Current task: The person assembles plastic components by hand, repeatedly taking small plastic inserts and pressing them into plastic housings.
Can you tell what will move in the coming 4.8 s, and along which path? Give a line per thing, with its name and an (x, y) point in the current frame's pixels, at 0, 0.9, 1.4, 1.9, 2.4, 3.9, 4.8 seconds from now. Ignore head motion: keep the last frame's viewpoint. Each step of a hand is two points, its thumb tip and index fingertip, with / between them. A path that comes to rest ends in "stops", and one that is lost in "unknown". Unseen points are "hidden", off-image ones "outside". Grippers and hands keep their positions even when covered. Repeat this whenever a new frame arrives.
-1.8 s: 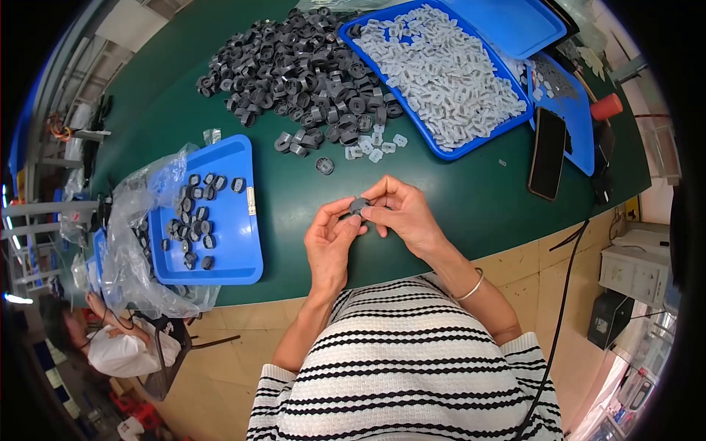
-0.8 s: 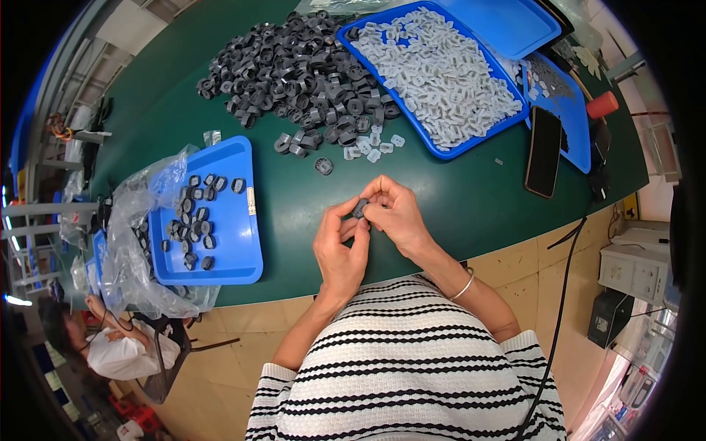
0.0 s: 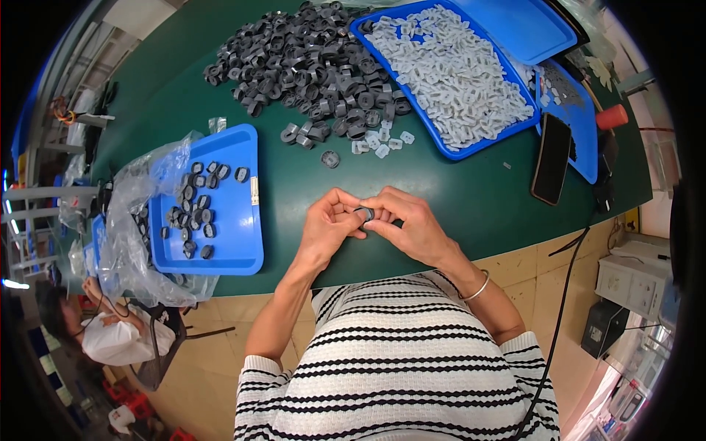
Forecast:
dark gray plastic housing: (330, 159) (330, 159) (330, 159) (330, 159) (330, 159) (360, 207) (356, 210)
small light gray plastic insert: hidden hidden hidden hidden hidden (371, 217) (360, 208)
left hand: (363, 212)/(360, 206) (369, 216)/(364, 211) (367, 220)/(366, 208) (359, 214)/(366, 212) (360, 209)/(362, 210) (361, 199)/(360, 185) (347, 215)/(344, 196)
right hand: (371, 225)/(364, 206) (375, 229)/(367, 211) (379, 214)/(372, 215) (373, 215)/(370, 202) (369, 215)/(369, 202) (378, 219)/(370, 212) (372, 205)/(376, 198)

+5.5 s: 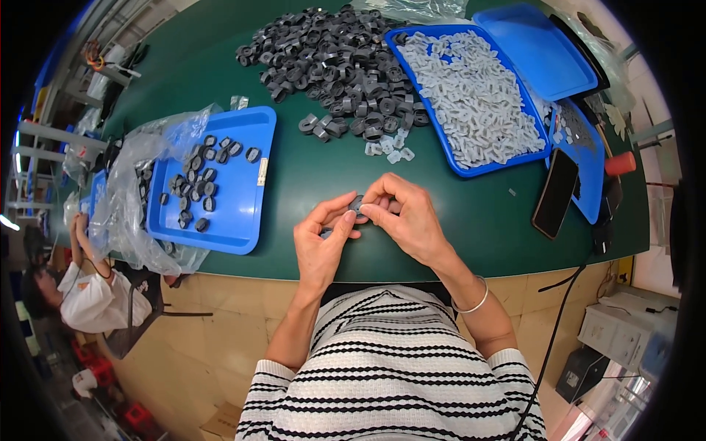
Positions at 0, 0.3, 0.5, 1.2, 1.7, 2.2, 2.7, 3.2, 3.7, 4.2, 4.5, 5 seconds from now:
dark gray plastic housing: (327, 233) (333, 229) (338, 231) (342, 219) hidden hidden hidden hidden hidden hidden hidden (324, 225)
dark gray plastic housing: (357, 205) (363, 196) (364, 197) (371, 216) (374, 224) (375, 219) (370, 213) (367, 213) (367, 205) hidden hidden hidden
dark gray plastic housing: (308, 123) (308, 123) (308, 123) (308, 123) (308, 123) (308, 123) (308, 123) (308, 123) (308, 123) (307, 126) (318, 153) (347, 193)
small light gray plastic insert: hidden hidden hidden hidden hidden hidden (409, 153) (409, 153) (409, 153) (407, 155) (415, 172) (372, 187)
left hand: (353, 213)/(353, 195) (358, 209)/(356, 190) (361, 210)/(358, 191) (371, 220)/(366, 209) (371, 224)/(367, 216) (373, 218)/(372, 214) (362, 214)/(364, 216) (363, 216)/(364, 219) (359, 205)/(359, 209) (309, 134)/(302, 118) (323, 164)/(307, 152) (342, 199)/(354, 198)
right hand: (366, 210)/(371, 205) (365, 203)/(365, 193) (368, 202)/(367, 192) (375, 225)/(369, 207) (373, 234)/(372, 218) (378, 233)/(373, 214) (379, 213)/(371, 213) (375, 220)/(376, 210) (376, 218)/(376, 204) (415, 161)/(415, 156) (420, 178)/(421, 171) (376, 192)/(371, 182)

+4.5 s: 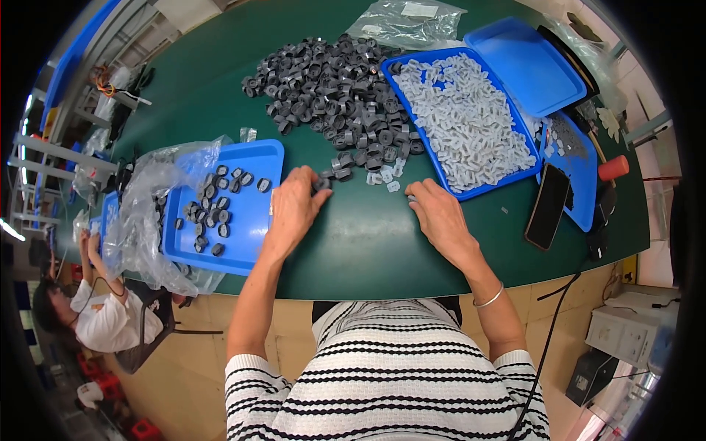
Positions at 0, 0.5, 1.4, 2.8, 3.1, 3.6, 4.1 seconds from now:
dark gray plastic housing: hidden (330, 252) (347, 236) (351, 250) (354, 256) (348, 246) (352, 247)
dark gray plastic housing: (321, 184) (348, 222) (372, 229) (377, 228) (379, 235) (377, 242) (379, 247)
small light gray plastic insert: (410, 198) (370, 217) (377, 236) hidden hidden (378, 241) hidden
left hand: (326, 193)/(311, 183) (344, 227)/(355, 225) (370, 229)/(373, 217) (375, 237)/(371, 223) (376, 244)/(373, 232) (374, 244)/(369, 234) (378, 249)/(368, 240)
right hand: (415, 203)/(416, 196) (375, 219)/(370, 211) (383, 239)/(384, 232) (382, 231)/(382, 222) (381, 238)/(382, 234) (381, 255)/(377, 233) (382, 258)/(376, 240)

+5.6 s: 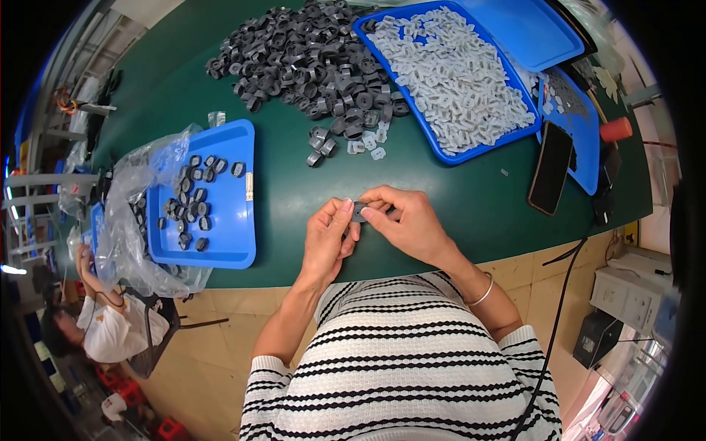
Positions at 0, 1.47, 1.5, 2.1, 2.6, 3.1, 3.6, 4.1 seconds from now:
dark gray plastic housing: hidden hidden hidden (330, 182) (327, 178) (351, 161) (364, 150) outside
dark gray plastic housing: (360, 212) (367, 181) (366, 176) (397, 109) (402, 185) (403, 178) (413, 176) hidden
left hand: (346, 201)/(350, 219) (346, 150)/(364, 141) (347, 148)/(366, 138) (316, 187)/(325, 132) (326, 201)/(314, 119) (344, 186)/(335, 113) (354, 171)/(349, 104) (330, 166)/(318, 133)
right hand: (366, 209)/(364, 201) (369, 194)/(367, 159) (371, 192)/(370, 156) (400, 142)/(400, 85) (370, 204)/(365, 176) (359, 176)/(367, 135) (370, 167)/(376, 126) (458, 18)/outside

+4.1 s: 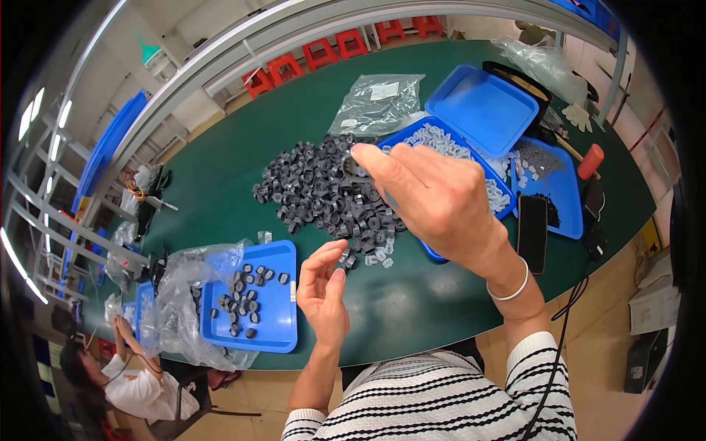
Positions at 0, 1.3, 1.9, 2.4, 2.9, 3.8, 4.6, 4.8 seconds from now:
dark gray plastic housing: hidden (342, 270) (364, 303) (376, 292) (377, 292) (375, 294) (382, 304) (382, 305)
small light gray plastic insert: hidden (385, 262) (389, 268) (384, 288) (377, 292) (375, 294) (379, 302) (380, 303)
left hand: (344, 272)/(335, 251) (348, 273)/(341, 265) (362, 303)/(360, 297) (367, 295)/(367, 288) (370, 298)/(369, 285) (371, 302)/(368, 288) (378, 305)/(371, 291) (380, 308)/(376, 292)
right hand: (390, 175)/(362, 148) (397, 262)/(397, 258) (397, 273)/(394, 262) (392, 289)/(391, 286) (385, 292)/(389, 292) (377, 293)/(380, 289) (387, 310)/(378, 296) (386, 312)/(376, 297)

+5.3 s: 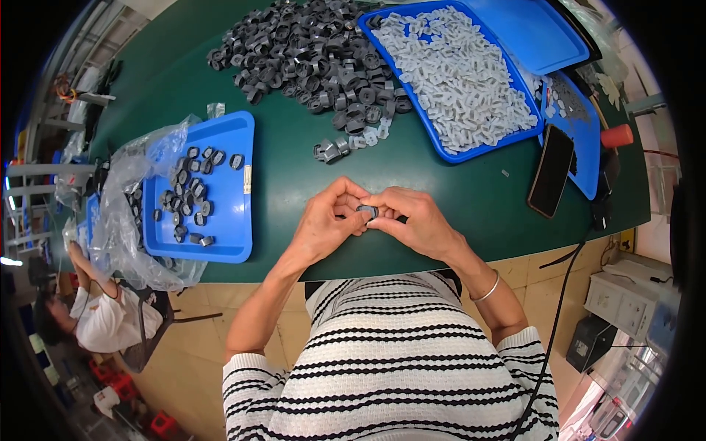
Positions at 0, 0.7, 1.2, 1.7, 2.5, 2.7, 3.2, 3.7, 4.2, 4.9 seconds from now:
dark gray plastic housing: (367, 212) (364, 222) (362, 229) (362, 219) (358, 202) (335, 200) hidden hidden hidden hidden
dark gray plastic housing: hidden hidden hidden hidden (321, 152) (321, 152) (329, 165) (335, 192) (338, 204) (367, 205)
dark gray plastic housing: hidden hidden hidden hidden (332, 155) (332, 155) (340, 166) (347, 186) (343, 181) hidden
small light gray plastic insert: hidden hidden hidden hidden hidden hidden (384, 149) (396, 176) (400, 180) (378, 209)
left hand: (368, 216)/(364, 201) (367, 219)/(365, 191) (368, 236)/(365, 215) (370, 225)/(359, 212) (351, 194)/(343, 207) (332, 181)/(327, 192) (339, 175)/(327, 167) (341, 204)/(334, 200) (352, 207)/(344, 193) (358, 207)/(360, 194)
right hand: (372, 226)/(363, 205) (376, 219)/(369, 200) (369, 224)/(370, 221) (369, 217)/(368, 225) (357, 209)/(361, 200) (373, 188)/(366, 174) (386, 153)/(385, 144) (405, 177)/(404, 172) (406, 183)/(405, 172) (383, 210)/(383, 201)

